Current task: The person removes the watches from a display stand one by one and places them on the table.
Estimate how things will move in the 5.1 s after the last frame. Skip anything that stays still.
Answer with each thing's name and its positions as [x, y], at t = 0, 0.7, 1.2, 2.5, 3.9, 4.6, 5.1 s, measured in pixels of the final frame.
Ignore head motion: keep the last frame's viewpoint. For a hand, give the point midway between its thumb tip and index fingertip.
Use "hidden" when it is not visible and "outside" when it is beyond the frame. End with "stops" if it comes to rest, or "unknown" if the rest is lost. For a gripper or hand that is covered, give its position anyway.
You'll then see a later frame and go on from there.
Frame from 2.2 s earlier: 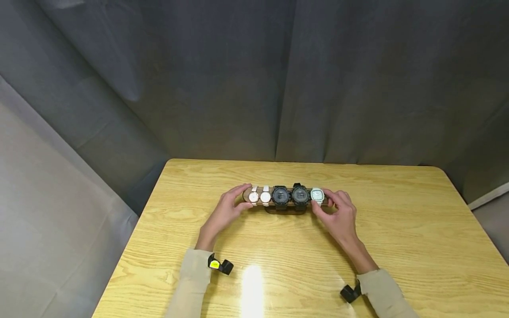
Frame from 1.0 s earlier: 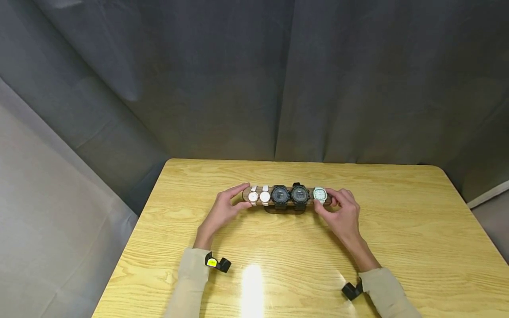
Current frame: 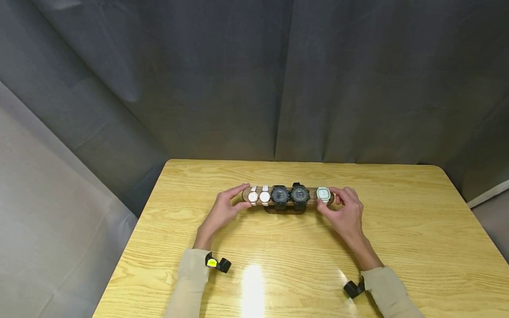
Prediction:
mint green digital watch: [324, 193] [328, 193] [330, 192] [341, 190] [344, 195] stops
right hand: [329, 195] [333, 194] [337, 193] [347, 191] [349, 195] stops

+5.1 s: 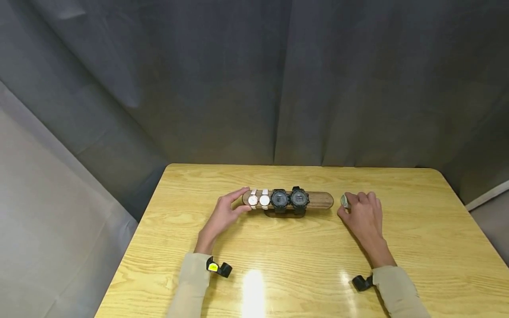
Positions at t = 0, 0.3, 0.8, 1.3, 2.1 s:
right hand: [350, 200] [348, 197] [345, 193] [335, 194] [317, 201]

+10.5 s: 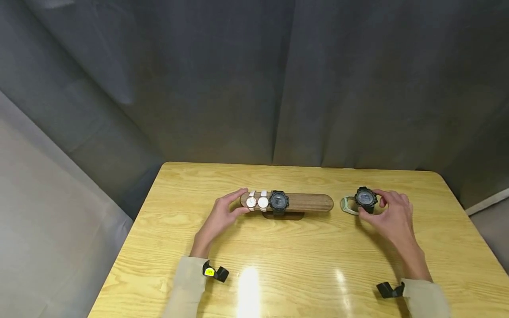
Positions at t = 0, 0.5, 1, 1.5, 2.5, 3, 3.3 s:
black digital sports watch: [366, 199] [373, 203] [380, 206] [382, 207] [382, 209] [391, 210] [391, 210]
right hand: [370, 201] [377, 204] [383, 206] [385, 208] [386, 209] [357, 206] [346, 205]

